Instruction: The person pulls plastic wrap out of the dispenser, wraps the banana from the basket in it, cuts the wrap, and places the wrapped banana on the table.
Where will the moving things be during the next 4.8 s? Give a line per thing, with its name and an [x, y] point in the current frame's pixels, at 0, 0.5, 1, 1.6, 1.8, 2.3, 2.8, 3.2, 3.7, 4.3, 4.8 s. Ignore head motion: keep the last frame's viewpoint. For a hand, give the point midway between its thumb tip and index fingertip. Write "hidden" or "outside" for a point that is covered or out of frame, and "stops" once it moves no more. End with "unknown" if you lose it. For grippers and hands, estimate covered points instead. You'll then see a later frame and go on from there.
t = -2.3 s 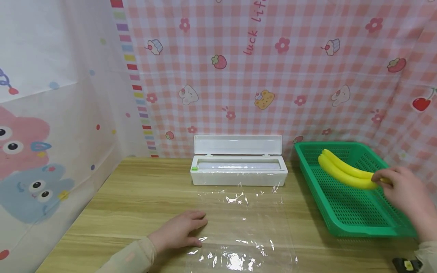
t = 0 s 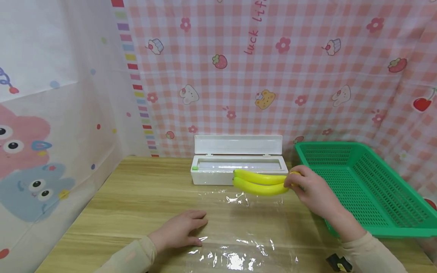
yellow banana bunch: [262, 184] [249, 196] [243, 207] [241, 211] stops
right hand: [284, 185] [271, 194] [265, 202] [262, 206] [262, 206] [261, 207] [261, 208] [259, 204] [259, 197] [266, 198] [270, 203]

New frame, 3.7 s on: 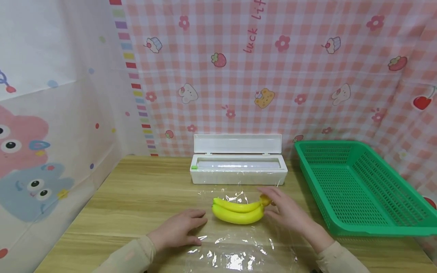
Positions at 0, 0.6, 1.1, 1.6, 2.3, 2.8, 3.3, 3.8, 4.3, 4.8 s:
left hand: [204, 226] [205, 225] [201, 223] [195, 223] [190, 237] [188, 251] [185, 263] [184, 265] [186, 262] [186, 249]
right hand: [258, 197] [265, 198] [270, 202] [275, 213] [284, 245] [287, 263] [288, 267] [290, 267] [286, 267] [286, 254]

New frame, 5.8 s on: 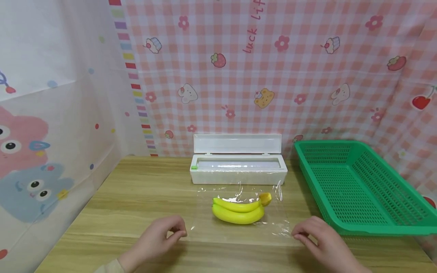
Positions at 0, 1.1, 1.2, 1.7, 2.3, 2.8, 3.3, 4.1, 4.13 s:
clear plastic wrap sheet: [240, 224] [239, 215] [239, 215] [239, 212] [239, 210] stops
left hand: [186, 229] [187, 214] [187, 212] [187, 206] [187, 200] [187, 196] [189, 192] [191, 188] [191, 188]
right hand: [288, 231] [289, 216] [287, 213] [287, 206] [284, 200] [283, 197] [281, 194] [281, 189] [281, 189]

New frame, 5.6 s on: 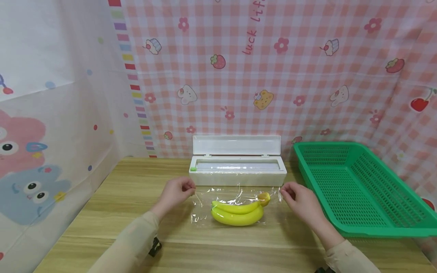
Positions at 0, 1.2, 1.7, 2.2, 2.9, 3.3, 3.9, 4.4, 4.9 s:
left hand: [195, 188] [199, 196] [200, 200] [200, 201] [195, 200] [192, 192] [204, 194] [219, 209] [223, 211]
right hand: [277, 189] [276, 196] [275, 199] [275, 200] [278, 198] [278, 193] [263, 202] [259, 209] [255, 211]

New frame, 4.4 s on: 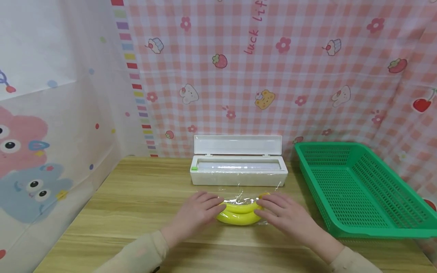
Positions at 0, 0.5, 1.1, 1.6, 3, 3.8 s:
yellow banana bunch: [240, 213] [240, 214] [240, 214] [241, 213] [240, 207] [240, 203]
clear plastic wrap sheet: [240, 207] [240, 207] [240, 208] [241, 207] [240, 200] [240, 197]
left hand: [220, 208] [223, 210] [222, 207] [221, 207] [221, 195] [221, 190]
right hand: [260, 209] [256, 210] [259, 206] [259, 202] [257, 188] [256, 185]

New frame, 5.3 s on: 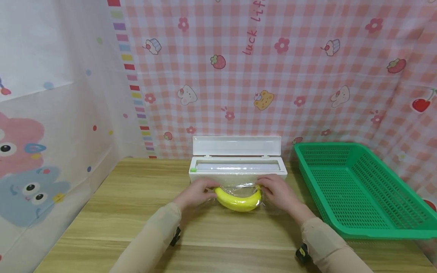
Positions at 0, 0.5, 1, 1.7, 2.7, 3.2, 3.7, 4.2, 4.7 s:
left hand: [218, 188] [212, 187] [211, 183] [210, 178] [204, 168] [202, 165] stops
right hand: [256, 183] [257, 182] [257, 182] [250, 181] [236, 178] [229, 179] [224, 179] [221, 177] [218, 177]

